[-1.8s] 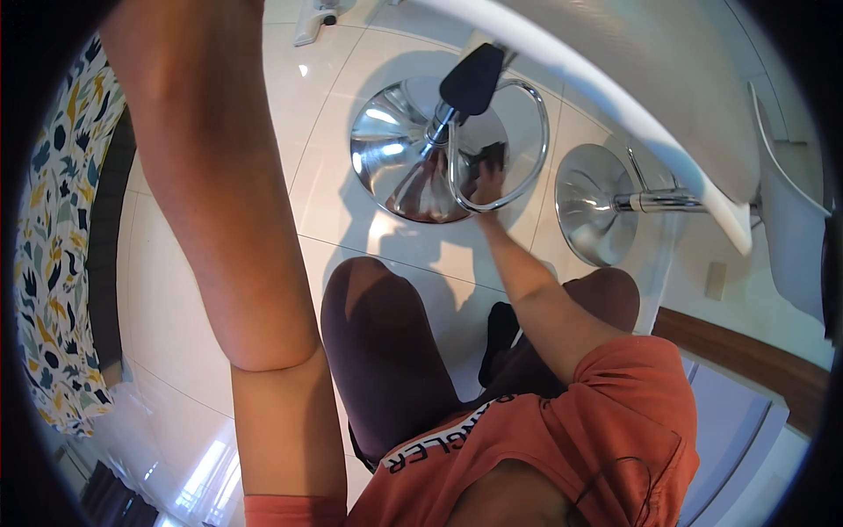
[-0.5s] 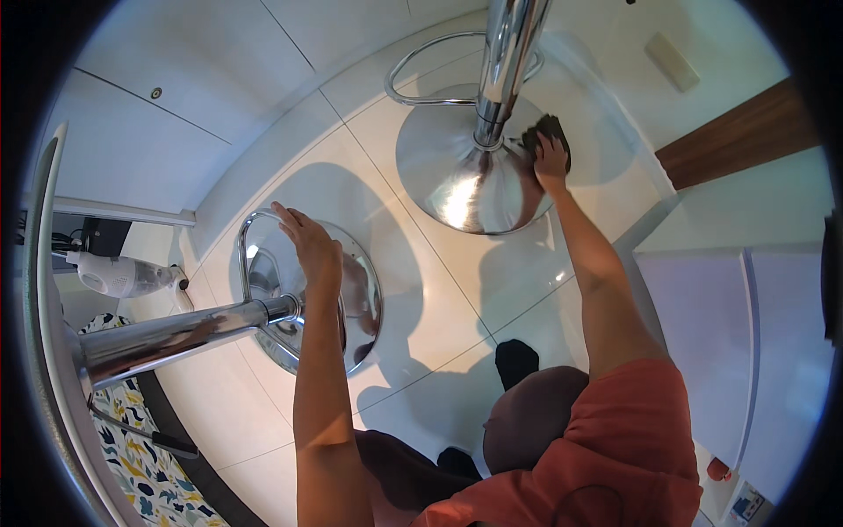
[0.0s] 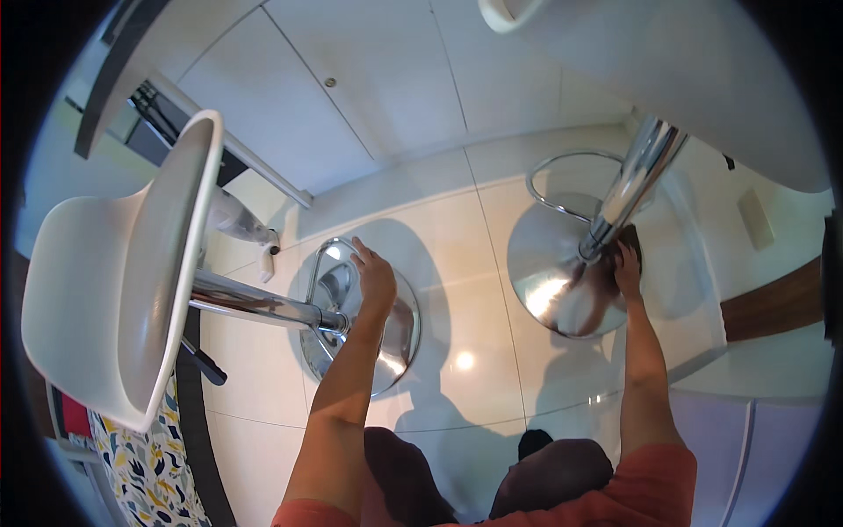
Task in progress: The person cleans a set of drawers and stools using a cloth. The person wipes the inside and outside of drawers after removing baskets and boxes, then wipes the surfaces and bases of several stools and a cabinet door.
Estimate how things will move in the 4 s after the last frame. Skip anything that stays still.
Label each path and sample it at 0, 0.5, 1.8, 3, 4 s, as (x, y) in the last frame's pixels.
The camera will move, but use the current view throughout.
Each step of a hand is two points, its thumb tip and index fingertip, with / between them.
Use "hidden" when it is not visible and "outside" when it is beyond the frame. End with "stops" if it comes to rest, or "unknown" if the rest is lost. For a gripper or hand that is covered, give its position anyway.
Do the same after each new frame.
dark cleaning cloth: (627, 245) (595, 309) (272, 116) (383, 114) (296, 62)
left hand: (382, 271)/(369, 252) (325, 285)/(313, 270) (393, 304)/(379, 279) (270, 25)/(247, 20) (240, 106)/(232, 88)
right hand: (616, 255)/(619, 239) (590, 334)/(585, 317) (282, 127)/(264, 130) (392, 127)/(373, 116) (295, 54)/(300, 42)

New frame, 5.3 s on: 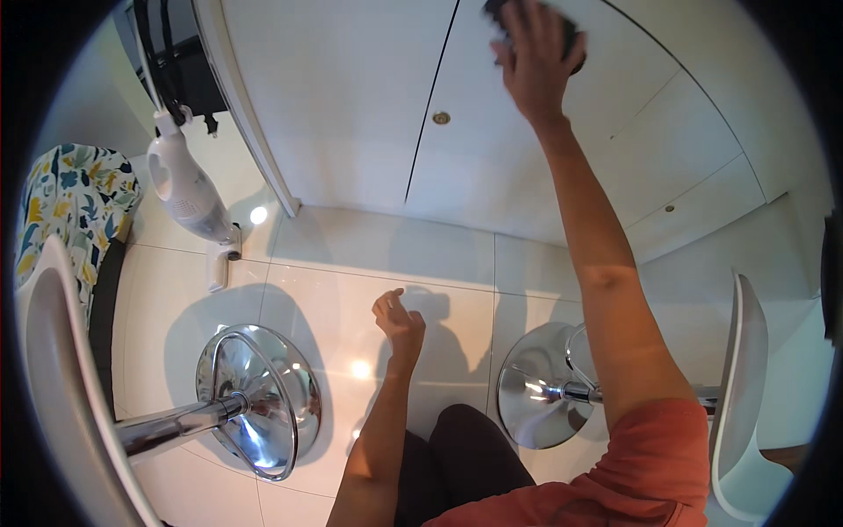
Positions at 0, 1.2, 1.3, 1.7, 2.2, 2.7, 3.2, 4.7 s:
dark cleaning cloth: (537, 29) (724, 170) (739, 164) (617, 254) (632, 152) (479, 153) (326, 34) outside
left hand: (411, 314)/(402, 291) (470, 367)/(471, 311) (468, 368)/(470, 311) (470, 367)/(475, 313) (468, 366)/(471, 316) (430, 384)/(418, 332) stops
right hand: (492, 50)/(500, 18) (711, 170)/(723, 170) (745, 173)/(746, 165) (640, 248)/(637, 246) (619, 149)/(647, 154) (489, 159)/(463, 152) (332, 68)/(294, 50) outside

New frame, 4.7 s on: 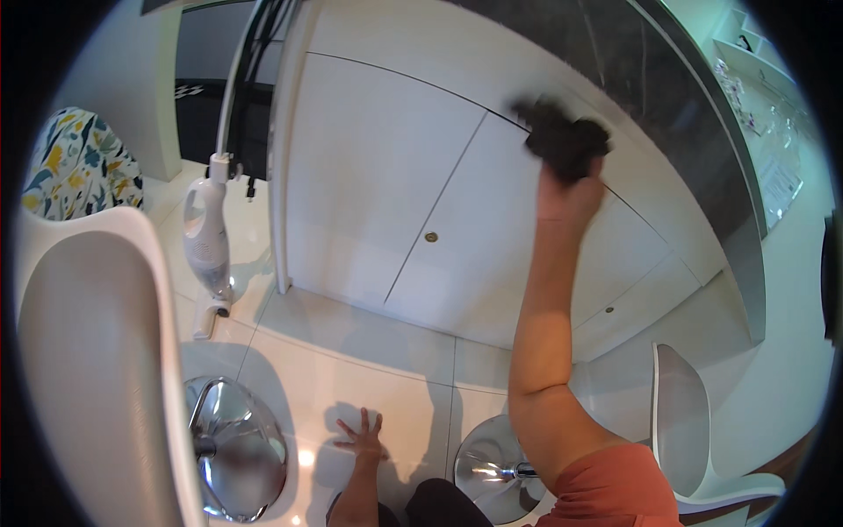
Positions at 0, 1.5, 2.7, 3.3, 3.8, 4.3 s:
dark cleaning cloth: (564, 137) (665, 227) (705, 465) (712, 413) (684, 424) (229, 437)
white bar stool with chrome base: (685, 435) (685, 435) (698, 438) (701, 384) (708, 387) (711, 388)
left hand: (388, 457)/(378, 416) (574, 516)/(596, 491) (665, 448)/(663, 410) (676, 378)/(672, 362) (657, 412)/(645, 384) unknown
right hand: (597, 145)/(599, 124) (705, 197)/(703, 175) (719, 470)/(711, 459) (719, 417)/(717, 409) (695, 415)/(689, 403) (238, 432)/(220, 409)

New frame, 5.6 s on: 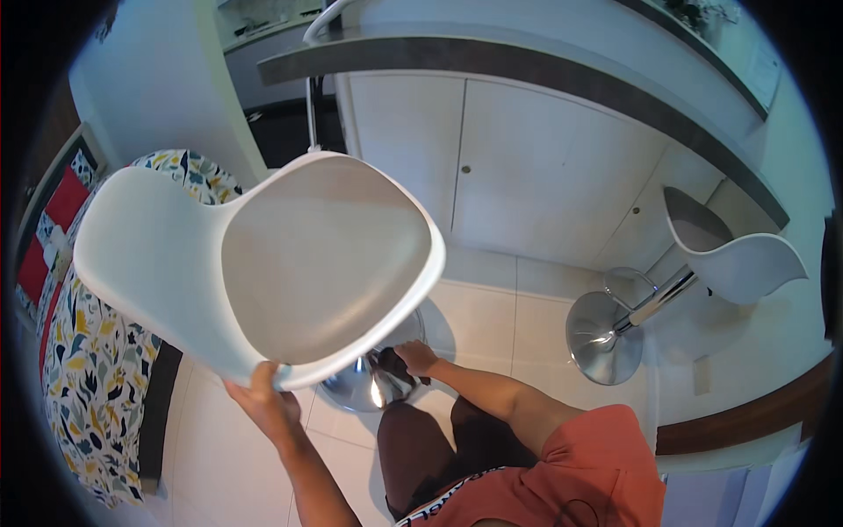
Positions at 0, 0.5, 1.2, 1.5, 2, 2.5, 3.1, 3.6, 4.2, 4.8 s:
dark cleaning cloth: (396, 365) (466, 354) (562, 289) (576, 245) (615, 208) (660, 232) (563, 217) (565, 164) (609, 144) (583, 137)
white bar stool with chrome base: (310, 270) (413, 249) (435, 229) (457, 201) (500, 177) (543, 179) (565, 174) (568, 191) (560, 188) (564, 184)
left hand: (263, 359)/(230, 336) (476, 320)/(378, 299) (361, 254)/(290, 211) (394, 235)/(331, 178) (468, 224)/(385, 167) (490, 196)/(437, 164) (468, 133)/(478, 163) (471, 133)/(479, 162) (475, 135)/(482, 167) (469, 134)/(485, 150)
right hand: (407, 367)/(397, 352) (476, 341)/(467, 328) (570, 275)/(553, 271) (567, 225)/(559, 221) (595, 205)/(591, 203) (655, 215)/(656, 216) (554, 236)/(556, 218) (553, 194)/(552, 177) (584, 159)/(586, 131) (542, 168)/(551, 127)

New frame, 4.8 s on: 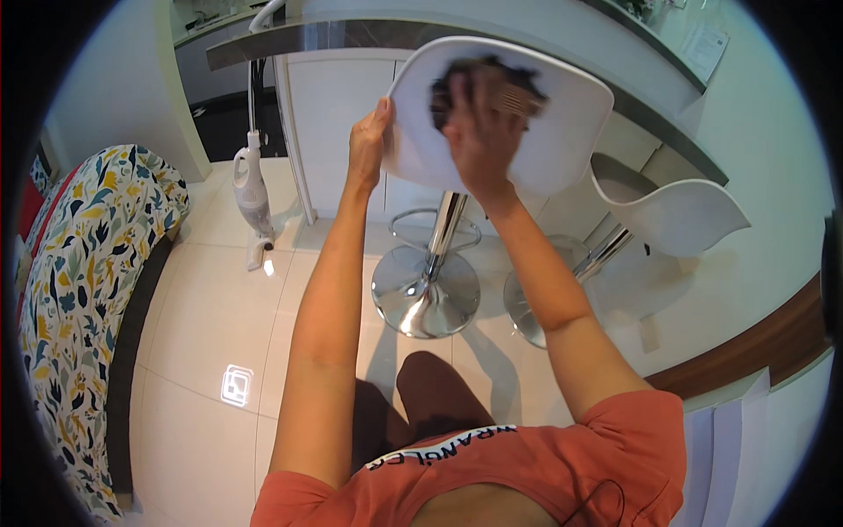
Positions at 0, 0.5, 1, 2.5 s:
dark cleaning cloth: (487, 92) (538, 186) (525, 209) (696, 215)
white bar stool with chrome base: (481, 145) (484, 155) (484, 152) (475, 170)
left hand: (383, 99)/(400, 115) (377, 98)/(395, 109) (373, 100)/(389, 118) (363, 106)/(367, 135)
right hand: (451, 125)/(456, 85) (513, 195)/(526, 171) (558, 202)/(559, 196) (750, 205)/(725, 193)

